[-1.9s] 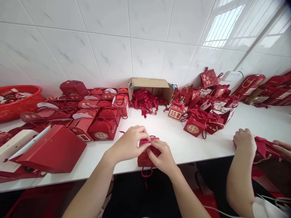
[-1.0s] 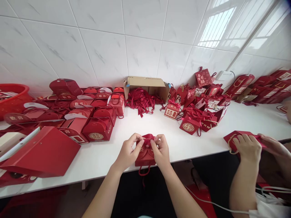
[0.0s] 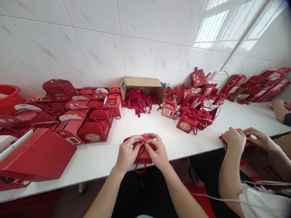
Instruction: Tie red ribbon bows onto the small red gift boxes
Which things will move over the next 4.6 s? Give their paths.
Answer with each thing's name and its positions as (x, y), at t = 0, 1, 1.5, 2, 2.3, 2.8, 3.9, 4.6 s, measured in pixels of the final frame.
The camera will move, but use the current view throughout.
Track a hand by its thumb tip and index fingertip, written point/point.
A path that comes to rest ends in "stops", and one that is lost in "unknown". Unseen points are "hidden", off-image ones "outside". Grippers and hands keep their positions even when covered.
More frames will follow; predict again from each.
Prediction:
small red gift box with gold characters: (143, 154) (141, 159) (141, 159) (141, 159) (140, 157) (142, 158) stops
red satin ribbon: (143, 142) (144, 148) (145, 149) (143, 149) (142, 149) (141, 150) (141, 149) (144, 150)
left hand: (140, 142)/(143, 139) (141, 146)/(143, 147) (140, 146)/(144, 147) (136, 145)/(142, 145) (134, 143)/(139, 144) (136, 147)/(139, 147) (140, 154)/(138, 155) (144, 144)/(136, 149)
right hand: (147, 144)/(144, 145) (150, 147)/(145, 143) (149, 149)/(151, 153) (150, 144)/(140, 145) (148, 149)/(138, 153) (148, 150)/(137, 154) (147, 151)/(137, 157) (148, 145)/(149, 144)

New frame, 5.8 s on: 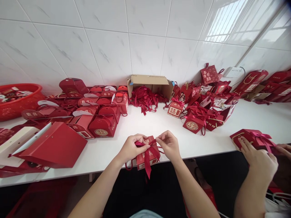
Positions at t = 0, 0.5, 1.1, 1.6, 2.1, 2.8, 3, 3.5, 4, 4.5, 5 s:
left hand: (149, 146)/(143, 149) (149, 146)/(146, 147) (149, 146)/(147, 147) (149, 148)/(146, 149) (149, 147)/(139, 150) (150, 148)/(139, 148) (150, 148)/(138, 148) (145, 144)/(140, 150) (151, 143)/(149, 144) (152, 148)/(151, 147) (152, 148)/(149, 149)
right hand: (157, 139)/(163, 141) (161, 141)/(158, 137) (154, 145)/(155, 148) (152, 144)/(157, 147) (148, 141)/(152, 136) (153, 135)/(159, 133) (153, 135)/(160, 134) (155, 136)/(159, 136) (155, 136)/(158, 137) (158, 133)/(161, 134) (159, 132)/(163, 135)

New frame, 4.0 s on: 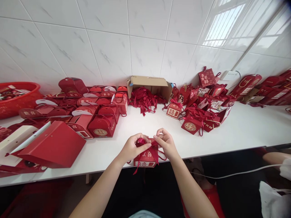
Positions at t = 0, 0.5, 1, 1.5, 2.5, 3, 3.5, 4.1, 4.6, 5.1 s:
small red gift box with gold characters: (146, 155) (149, 155) (149, 154) (149, 154) (174, 118) stops
red satin ribbon: (151, 145) (151, 145) (151, 146) (150, 146) (175, 110) stops
small red gift box with gold emblem: (102, 125) (102, 125) (102, 125) (102, 125) (104, 125) (124, 139) (131, 146) (131, 146) stops
red satin ribbon: hidden hidden hidden hidden hidden (143, 113) (142, 116) (153, 135) (149, 143) (183, 181)
left hand: (151, 143)/(148, 144) (152, 147)/(150, 147) (151, 148)/(149, 149) (149, 143)/(145, 148) (112, 131)/(107, 123) (117, 154)/(127, 152) (124, 160)/(131, 160) (122, 162)/(127, 162) (126, 154)/(127, 143) (129, 147)/(132, 141)
right hand: (154, 136)/(158, 137) (157, 133)/(160, 135) (159, 132)/(162, 135) (160, 154)/(160, 134) (149, 126)/(146, 120) (146, 124)/(144, 118) (145, 130)/(143, 125) (170, 161)/(165, 145) (165, 164)/(160, 161) (199, 150)/(193, 151)

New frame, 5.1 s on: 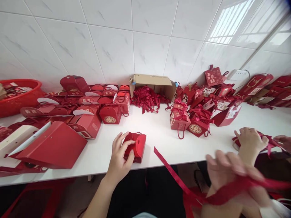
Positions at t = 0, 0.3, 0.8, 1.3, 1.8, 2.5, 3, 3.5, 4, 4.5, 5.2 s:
small red gift box with gold emblem: (135, 147) (137, 147) (137, 148) (132, 149) (132, 149) (137, 156) (139, 152) stops
red satin ribbon: (191, 193) (158, 170) (151, 166) (140, 162) (151, 147) (136, 148) (130, 145) (141, 146) stops
left hand: (131, 150)/(135, 144) (135, 147)/(138, 142) (136, 146)/(139, 140) (131, 139)/(135, 137) (126, 146)/(125, 137) (126, 148)/(125, 141) (112, 148)/(111, 151) (129, 146)/(129, 146) (128, 145)/(128, 145) (130, 143)/(128, 148) (127, 146)/(125, 153)
right hand: (208, 158)/(202, 158) (151, 146)/(150, 141) (147, 145)/(149, 142) (139, 140)/(138, 129) (195, 141)/(185, 145) (131, 142)/(130, 150) (144, 136)/(142, 134) (150, 155)/(153, 148) (155, 150)/(152, 146) (151, 149)/(152, 146) (160, 147)/(159, 152)

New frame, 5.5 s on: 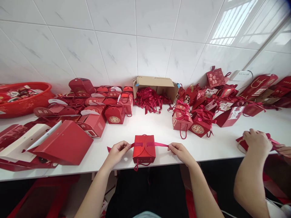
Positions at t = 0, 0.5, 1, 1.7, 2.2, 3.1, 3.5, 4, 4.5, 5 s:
red satin ribbon: (145, 144) (142, 144) (143, 142) (143, 143) (144, 142) (135, 137) (133, 135) (138, 114) (141, 127) (141, 124)
left hand: (132, 144)/(130, 150) (127, 167)/(131, 165) (114, 143)/(118, 138) (120, 146)/(120, 145) (115, 143)/(116, 141) (128, 121)/(129, 119) (128, 116)/(128, 114) (135, 118)/(138, 122) (141, 123)/(140, 114) (136, 122)/(134, 110)
right hand: (168, 144)/(168, 151) (161, 155)/(155, 152) (158, 147)/(155, 144) (164, 143)/(166, 139) (166, 142)/(167, 142) (161, 122)/(158, 122) (166, 115)/(162, 118) (151, 114)/(151, 116) (151, 125)/(142, 126) (156, 124)/(146, 121)

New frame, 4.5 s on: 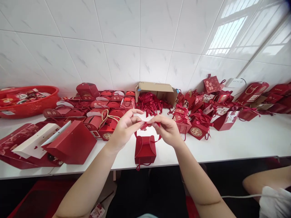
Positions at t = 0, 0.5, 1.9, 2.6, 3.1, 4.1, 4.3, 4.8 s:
red satin ribbon: (145, 125) (146, 122) (145, 142) (146, 144) (147, 144) (146, 142) (145, 144) (146, 134)
left hand: (145, 122)/(145, 114) (141, 121)/(139, 111) (139, 144)/(136, 136) (140, 145)/(127, 151) (139, 145)/(132, 144) (140, 144)/(139, 138) (140, 143)/(136, 149) (150, 132)/(151, 132)
right hand: (154, 124)/(146, 125) (158, 124)/(150, 120) (149, 148)/(151, 136) (155, 144)/(162, 150) (163, 143)/(162, 153) (150, 140)/(147, 141) (150, 141)/(146, 143) (145, 147)/(143, 148)

